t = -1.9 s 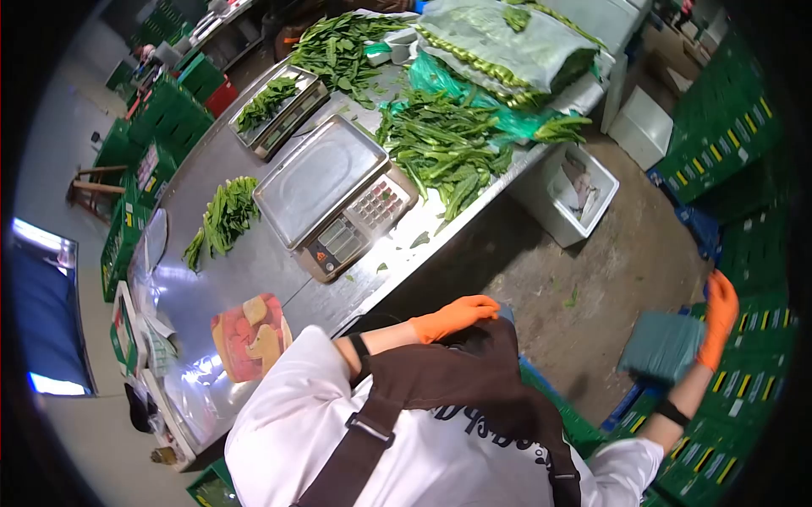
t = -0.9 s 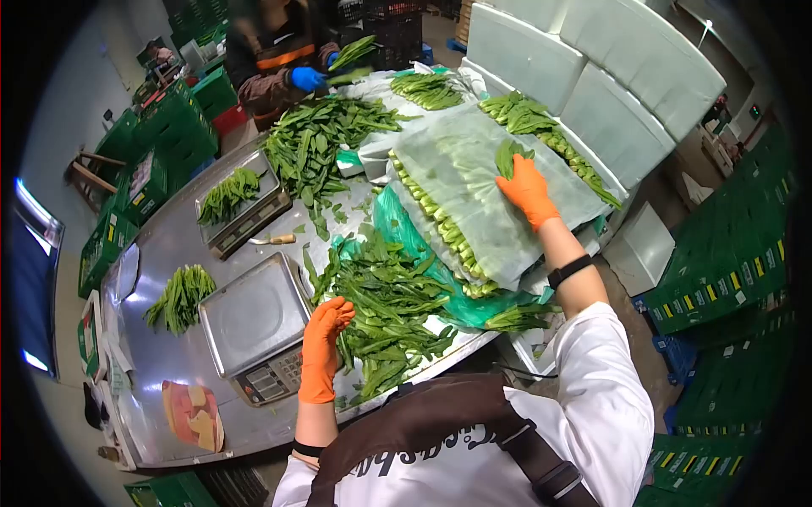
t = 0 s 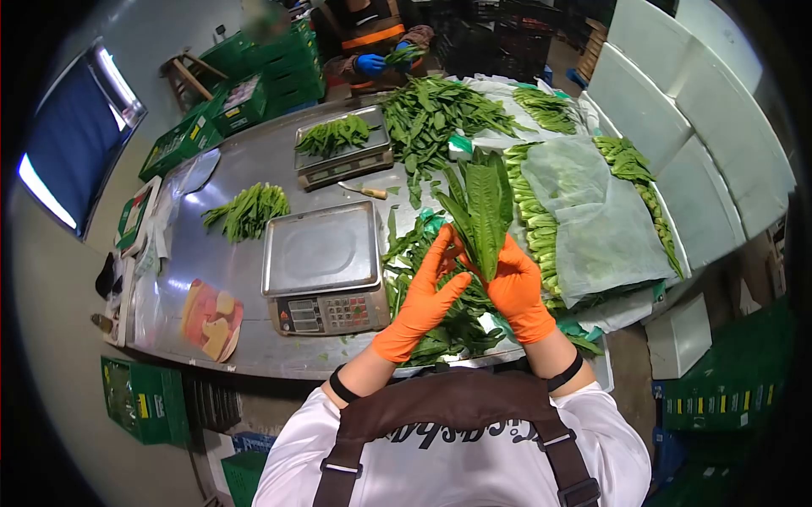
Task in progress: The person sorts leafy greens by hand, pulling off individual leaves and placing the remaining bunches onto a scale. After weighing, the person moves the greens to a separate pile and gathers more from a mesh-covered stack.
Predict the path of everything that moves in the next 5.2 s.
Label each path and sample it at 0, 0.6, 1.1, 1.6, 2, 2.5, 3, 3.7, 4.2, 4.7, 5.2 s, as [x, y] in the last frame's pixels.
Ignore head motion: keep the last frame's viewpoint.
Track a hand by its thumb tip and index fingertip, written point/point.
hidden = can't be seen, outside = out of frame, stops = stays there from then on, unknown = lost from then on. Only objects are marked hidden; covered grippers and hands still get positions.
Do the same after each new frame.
small bunch of leafy greens: [483, 215] [301, 233] [310, 252] stops
white mesh sheet: [594, 222] [594, 222] [594, 222] [593, 208] [604, 217] [605, 224] [611, 210] [617, 213] [577, 222] stops
large bunch of leafy greens: [660, 224] [660, 224] [660, 224] [660, 224] [660, 224] [674, 238] [656, 205] [698, 232] [699, 205] [554, 213] [439, 262]
left hand: [468, 276]/[448, 228] [312, 263]/[290, 248] [380, 234]/[355, 209] [581, 247]/[590, 233] [560, 248]/[566, 241] [562, 245]/[566, 239] [561, 245]/[563, 238] [560, 247]/[566, 240] [552, 250]/[563, 219] [545, 302]/[538, 266] [445, 269]/[458, 255]
right hand: [503, 254]/[482, 223] [572, 266]/[573, 224] [607, 151]/[623, 134] [600, 159]/[609, 134] [691, 162]/[689, 164] [654, 222]/[672, 207] [650, 216]/[660, 199] [721, 237]/[720, 226] [738, 227]/[733, 204] [623, 217]/[601, 192] [484, 274]/[477, 260]

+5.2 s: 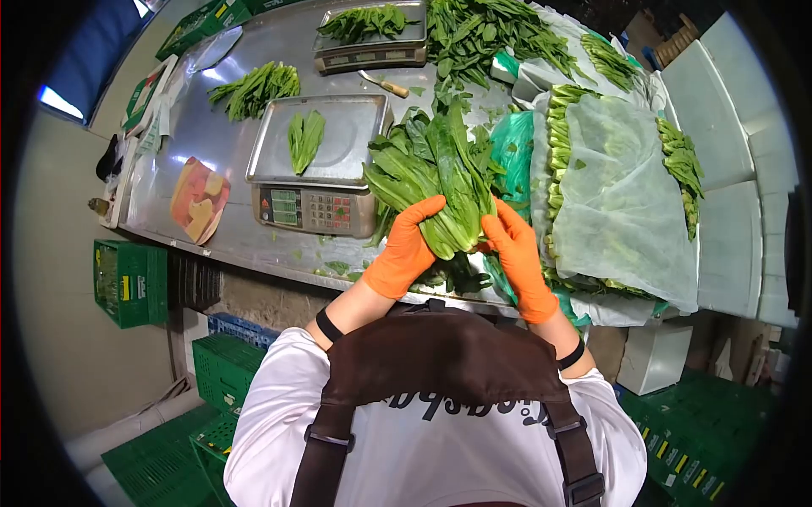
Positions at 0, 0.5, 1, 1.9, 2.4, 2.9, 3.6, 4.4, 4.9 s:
large bunch of leafy greens: [438, 184] [437, 204] [432, 214] [406, 202] [398, 201] [415, 225] [404, 208] [403, 202] [398, 210]
left hand: [437, 198]/[460, 184] [438, 218]/[462, 200] [430, 225]/[452, 205] [413, 210]/[429, 193] [391, 211]/[415, 193] [429, 240]/[449, 216] [391, 206]/[424, 191] [408, 203]/[424, 191] [408, 215]/[420, 195]
right hand: [485, 218]/[483, 196] [487, 233]/[492, 207] [473, 237]/[482, 238] [450, 249]/[466, 218] [501, 229]/[503, 212] [443, 220]/[450, 209] [447, 245]/[451, 223] [499, 266]/[508, 257] [440, 242]/[443, 229]

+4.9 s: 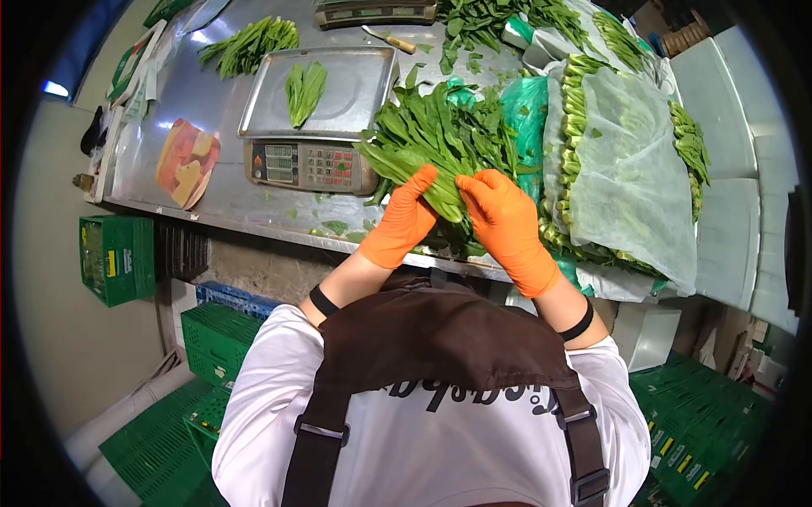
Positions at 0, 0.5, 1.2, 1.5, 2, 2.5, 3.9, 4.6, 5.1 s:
large bunch of leafy greens: [419, 160] [419, 161] [428, 154] [421, 154] [429, 156] [448, 158] [433, 161] [431, 165] [400, 148]
left hand: [427, 167]/[437, 148] [419, 185]/[438, 155] [433, 160]/[441, 143] [422, 175]/[443, 154] [427, 158]/[449, 148] [423, 176]/[472, 151] [438, 169]/[455, 151] [457, 185]/[456, 155] [402, 153]/[421, 140]
right hand: [460, 198]/[464, 184] [451, 194]/[456, 189] [446, 253]/[446, 238] [495, 189]/[496, 173] [477, 166]/[484, 158] [494, 157]/[502, 148] [499, 163]/[496, 161] [475, 166]/[483, 154] [513, 220]/[519, 203]

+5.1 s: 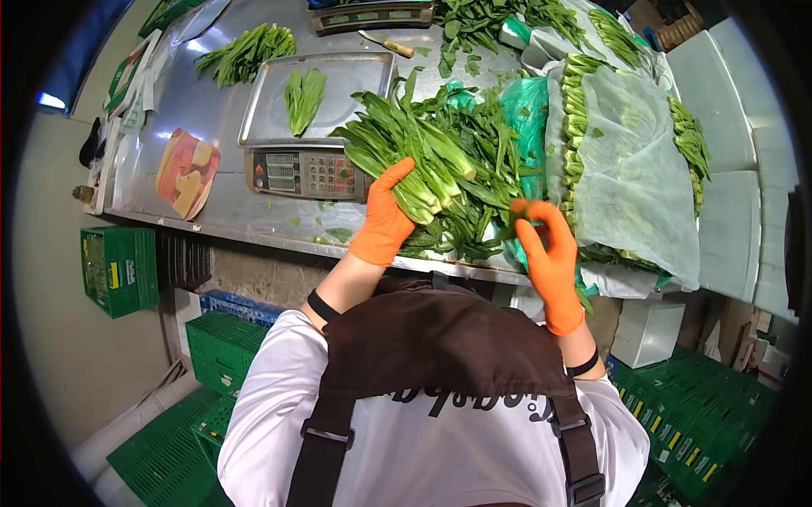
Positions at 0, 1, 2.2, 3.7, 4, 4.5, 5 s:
large bunch of leafy greens: [403, 155] [435, 193] [406, 168] [409, 170] [453, 223] [483, 226] [460, 206]
left hand: [407, 161]/[425, 147] [417, 207]/[457, 172] [391, 179]/[424, 149] [390, 195]/[422, 178] [435, 260]/[460, 235] [464, 262]/[480, 232] [467, 233]/[479, 204]
right hand: [519, 225]/[525, 207] [469, 179]/[476, 180] [522, 261]/[527, 242] [530, 182]/[535, 160] [512, 187]/[501, 186] [560, 195]/[521, 190] [562, 165]/[565, 153]

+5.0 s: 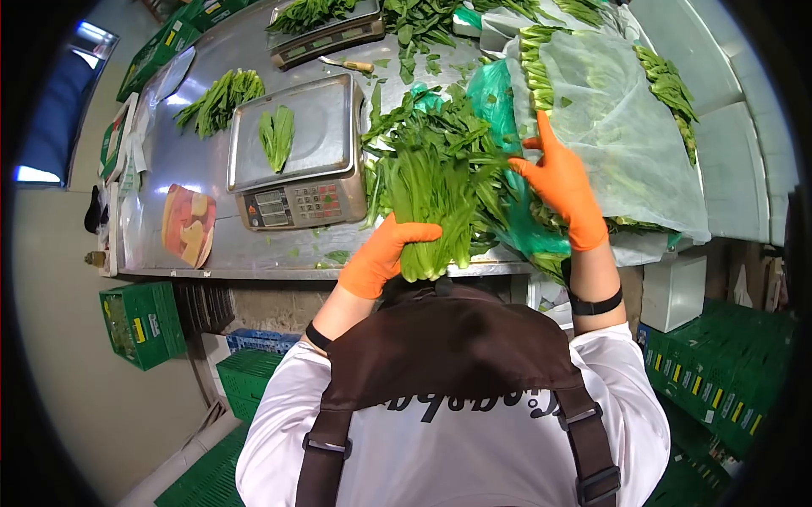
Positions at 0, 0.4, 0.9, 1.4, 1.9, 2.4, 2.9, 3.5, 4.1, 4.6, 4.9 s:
large bunch of leafy greens: [429, 209] [417, 179] [420, 177] [404, 189] [401, 193] [392, 179] [409, 195] [413, 186] [411, 190] [406, 187] [424, 170]
left hand: [439, 235]/[449, 203] [428, 186]/[443, 173] [425, 192]/[435, 171] [405, 217]/[425, 182] [419, 209]/[427, 188] [391, 183]/[403, 167] [408, 214]/[418, 185] [408, 207]/[420, 180] [397, 201]/[424, 180] [400, 191]/[422, 172] [406, 206]/[430, 163]
right hand: [526, 144]/[528, 131] [437, 231]/[447, 221] [443, 215]/[450, 208] [429, 227]/[442, 216] [445, 216]/[446, 208] [442, 269]/[439, 264] [438, 213]/[452, 173] [449, 196]/[445, 174] [440, 215]/[468, 182] [446, 218]/[456, 194] [413, 236]/[435, 168]

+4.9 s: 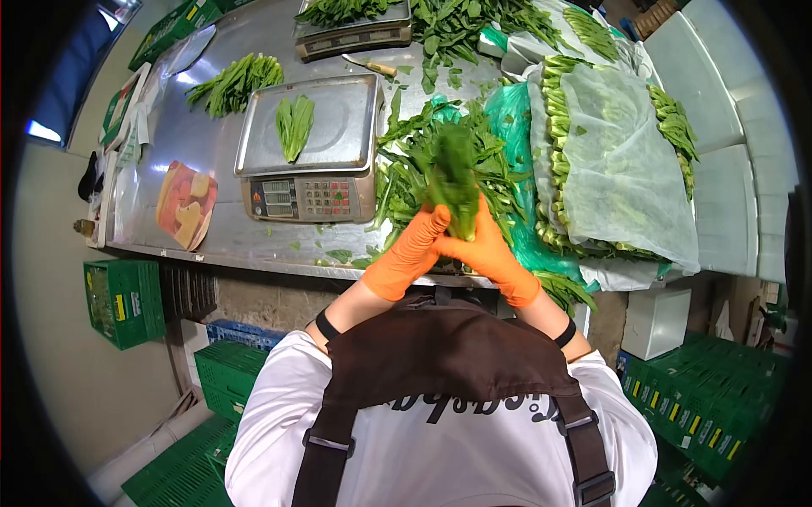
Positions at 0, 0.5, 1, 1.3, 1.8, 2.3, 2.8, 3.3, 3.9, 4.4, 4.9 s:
large bunch of leafy greens: [453, 177] [443, 198] [431, 200] [398, 205] [362, 186] [387, 159] [384, 148] [371, 152] [392, 161] [382, 149] [404, 161]
left hand: [441, 209]/[458, 172] [432, 219]/[450, 205] [418, 217]/[432, 199] [396, 239]/[419, 211] [358, 192]/[395, 179] [376, 181]/[409, 168] [385, 168]/[402, 148] [367, 177]/[400, 141] [389, 204]/[414, 179] [384, 174]/[417, 138] [403, 197]/[432, 161]
right hand: [435, 240]/[459, 178] [473, 233]/[443, 208] [459, 236]/[455, 226] [428, 238]/[418, 227] [413, 209]/[414, 211] [407, 193]/[414, 186] [413, 184]/[421, 175] [457, 188]/[457, 175] [400, 187]/[404, 183] [446, 193]/[461, 176] [408, 212]/[430, 192]

